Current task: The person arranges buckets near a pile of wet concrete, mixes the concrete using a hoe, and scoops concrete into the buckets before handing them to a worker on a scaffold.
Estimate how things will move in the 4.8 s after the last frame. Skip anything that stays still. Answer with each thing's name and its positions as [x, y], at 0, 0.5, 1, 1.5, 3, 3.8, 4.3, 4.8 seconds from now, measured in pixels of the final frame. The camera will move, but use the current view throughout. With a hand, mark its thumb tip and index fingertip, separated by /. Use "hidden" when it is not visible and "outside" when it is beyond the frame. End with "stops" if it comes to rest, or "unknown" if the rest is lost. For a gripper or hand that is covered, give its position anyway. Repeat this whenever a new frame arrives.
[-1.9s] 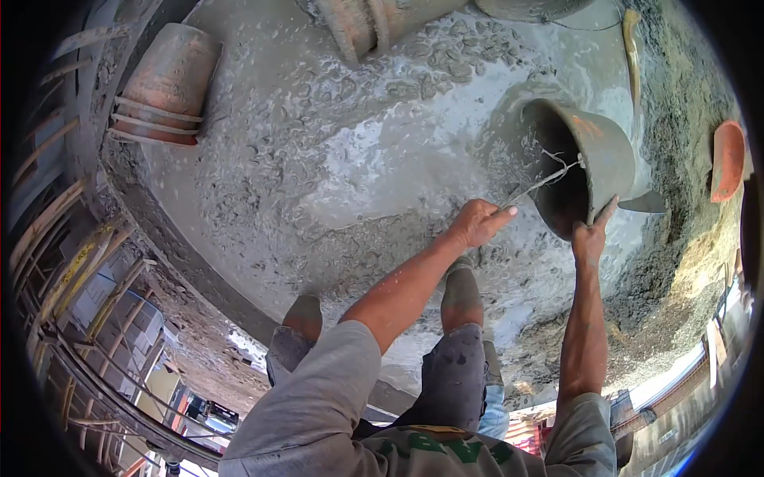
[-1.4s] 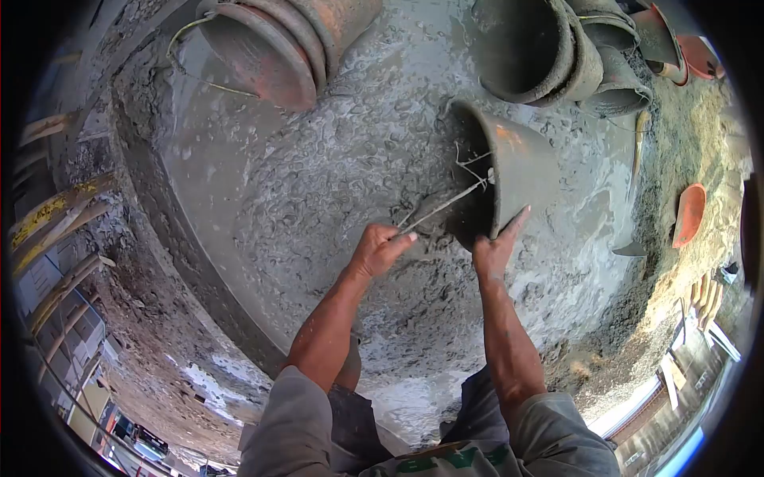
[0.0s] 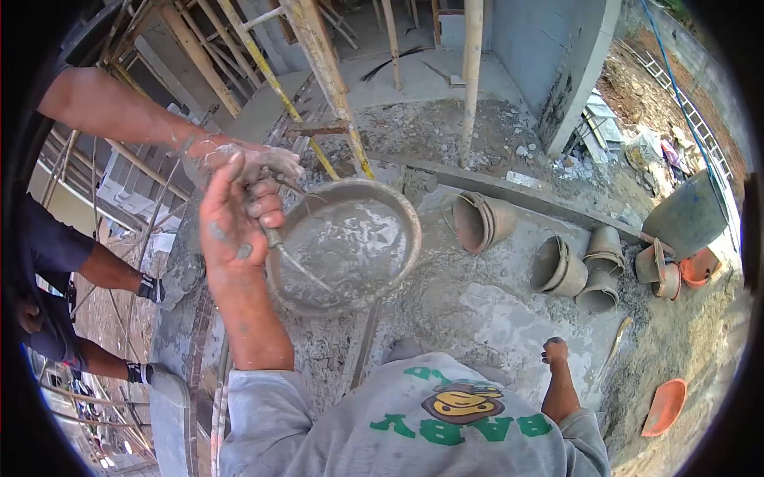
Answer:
cement-coated bucket with orange patch: [343, 247] [202, 215] hidden hidden hidden hidden hidden hidden
grey cement-coated bucket: [550, 265] [550, 265] [550, 265] [557, 277] [473, 324] [458, 295] [290, 204] [163, 204]
left hand: [237, 156]/[254, 172] [106, 184]/[114, 179] [464, 270]/[462, 258] [525, 271]/[520, 255] [443, 333]/[438, 339] [447, 271]/[448, 282] [167, 121]/[172, 134] [116, 170]/[106, 170]
right hand: [547, 347]/[545, 344] [561, 380]/[559, 379] [530, 309]/[538, 313] [566, 296]/[566, 301] [469, 355]/[489, 346] [494, 313]/[494, 311] [554, 378]/[555, 379] [564, 364]/[566, 364]

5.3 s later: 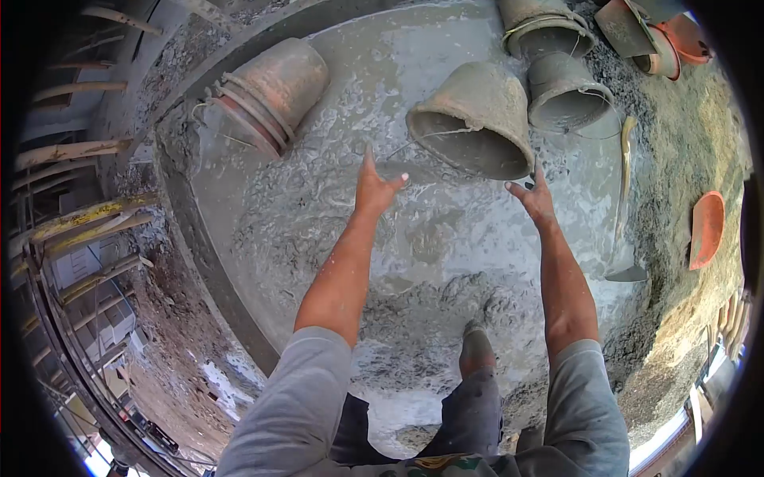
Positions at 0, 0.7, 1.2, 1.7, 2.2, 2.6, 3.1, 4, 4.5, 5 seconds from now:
grey cement-coated bucket: [473, 122] [450, 19] [381, 98] [341, 218] [353, 247] [210, 393] hidden hidden hidden hidden
grey cement-coated bucket: [566, 93] [566, 93] [566, 93] [566, 93] [566, 93] [566, 93] [566, 93] [566, 93] [564, 84] [549, 94]
left hand: [397, 173]/[368, 152] [378, 71]/[390, 93] [357, 180]/[361, 200] [354, 249]/[353, 263] [349, 270]/[359, 290] [189, 363]/[201, 390] unknown
right hand: [511, 182]/[532, 164] [480, 47]/[488, 11] [435, 134]/[432, 93] [403, 242]/[404, 236] [446, 287]/[450, 278] [511, 396]/[517, 381] [458, 392]/[461, 321] [567, 307]/[565, 281] [606, 109]/[610, 97] [564, 125]/[588, 114]

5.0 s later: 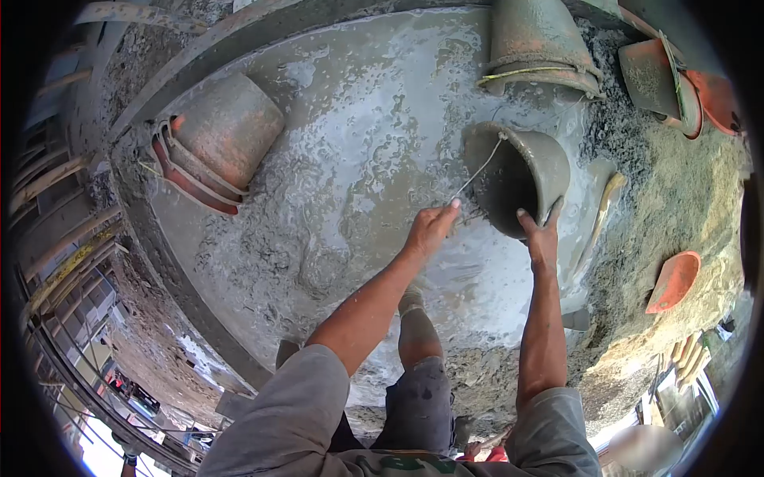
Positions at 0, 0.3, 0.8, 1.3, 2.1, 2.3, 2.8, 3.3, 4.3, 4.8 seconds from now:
grey cement-coated bucket: [517, 179] [473, 173] [335, 234] [274, 271] [158, 444] hidden [85, 438] hidden hidden hidden
orange bucket with yellow handle: [191, 179] [191, 179] [191, 179] [191, 179] [191, 179] [191, 179] [191, 179] [191, 179] [545, 205] [338, 333]
left hand: [459, 207]/[456, 232] [404, 209]/[403, 233] [287, 282]/[288, 296] [281, 321]/[283, 324] [114, 462]/[126, 467] unknown
right hand: [524, 217]/[561, 201] [461, 214]/[505, 188] [346, 274]/[369, 245] [319, 281]/[330, 279] [440, 432]/[442, 425] [390, 455]/[389, 445] [458, 466]/[461, 458] [321, 330]/[331, 319] [570, 248]/[580, 255] [433, 346]/[447, 342]

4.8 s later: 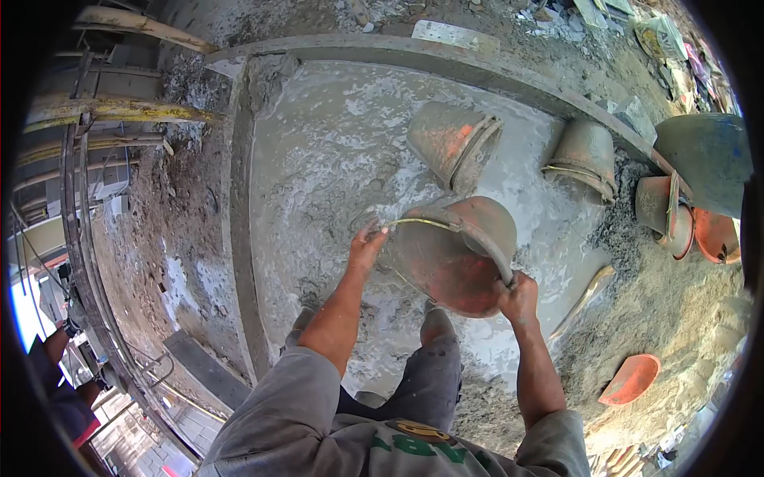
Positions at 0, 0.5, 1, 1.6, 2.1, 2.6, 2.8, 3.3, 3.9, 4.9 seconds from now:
orange bucket with yellow handle: [454, 254] [335, 103] [345, 114] [316, 159] [301, 221] [279, 245] [184, 314] hidden hidden hidden
cement-coated bucket with wire handle: [476, 156] [476, 156] [476, 156] [476, 156] [476, 156] [476, 156] [476, 156] [476, 156] [476, 156] [477, 226]
left hand: [386, 231]/[371, 218] [285, 152]/[295, 161] [340, 164]/[345, 173] [315, 227]/[319, 233] [310, 245]/[310, 250] [279, 247]/[287, 261] [154, 288]/[167, 300] unknown
right hand: [499, 283]/[506, 284] [343, 111]/[349, 96] [349, 136]/[336, 114] [358, 182]/[347, 158] [361, 237]/[365, 238] [418, 328]/[431, 314] [470, 351]/[475, 344] [472, 358]/[487, 327] [480, 366]/[490, 351] [537, 251]/[540, 256]

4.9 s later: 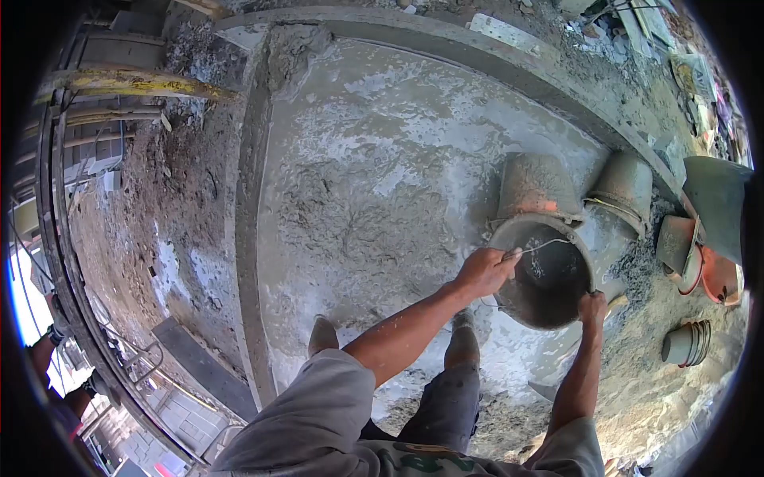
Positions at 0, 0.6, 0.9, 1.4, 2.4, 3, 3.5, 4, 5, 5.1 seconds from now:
cement-coated bucket with wire handle: [543, 272] [432, 121] [355, 143] [298, 233] [180, 316] hidden hidden hidden hidden hidden
cement-stained orange bucket: [536, 191] [536, 191] [536, 191] [536, 191] [536, 191] [536, 191] [536, 191] [532, 198] [388, 196] [360, 218]
left hand: [515, 254]/[505, 269] [396, 158]/[403, 183] [337, 204]/[340, 227] [296, 263]/[300, 281] [149, 278]/[167, 289] unknown
right hand: [581, 292]/[582, 296] [457, 152]/[472, 122] [396, 170]/[388, 139] [361, 230]/[364, 213] [486, 424]/[488, 419] [523, 426]/[529, 409] [534, 408]/[539, 395] [564, 229]/[578, 212] [409, 240]/[417, 206] [386, 258]/[391, 223]

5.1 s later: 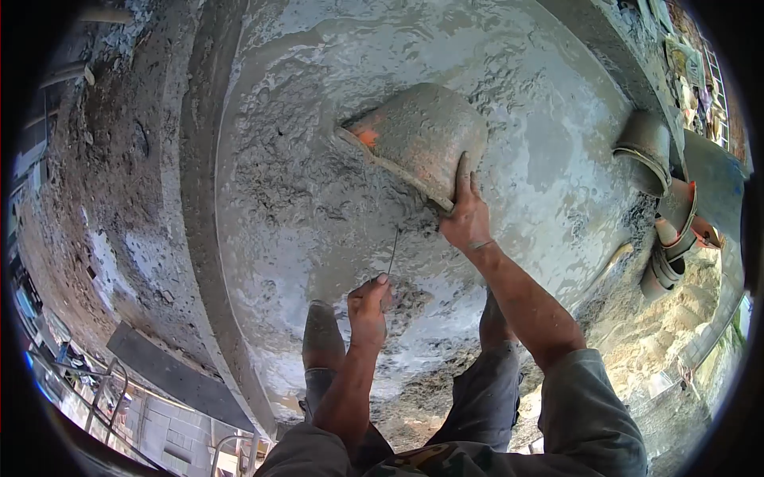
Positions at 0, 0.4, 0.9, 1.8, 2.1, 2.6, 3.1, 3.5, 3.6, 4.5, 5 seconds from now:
cement-stained orange bucket: [418, 143] [391, 180] [418, 175] hidden hidden hidden hidden hidden hidden hidden hidden
grey cement-coated bucket: [641, 168] [641, 168] [641, 168] [641, 168] [641, 168] [641, 168] [641, 168] [632, 179] [616, 178] [344, 70] [325, 228]
left hand: [384, 278]/[388, 298] [514, 246]/[495, 246] [393, 216]/[400, 257] unknown
right hand: [454, 206]/[472, 152] [455, 182]/[452, 177] [547, 295]/[548, 282] [682, 392]/[690, 361] [612, 417]/[608, 418] [619, 327]/[616, 319] [647, 203]/[642, 202] [658, 220]/[664, 213] [630, 215]/[639, 213] [405, 114]/[397, 57] [399, 224]/[394, 212]

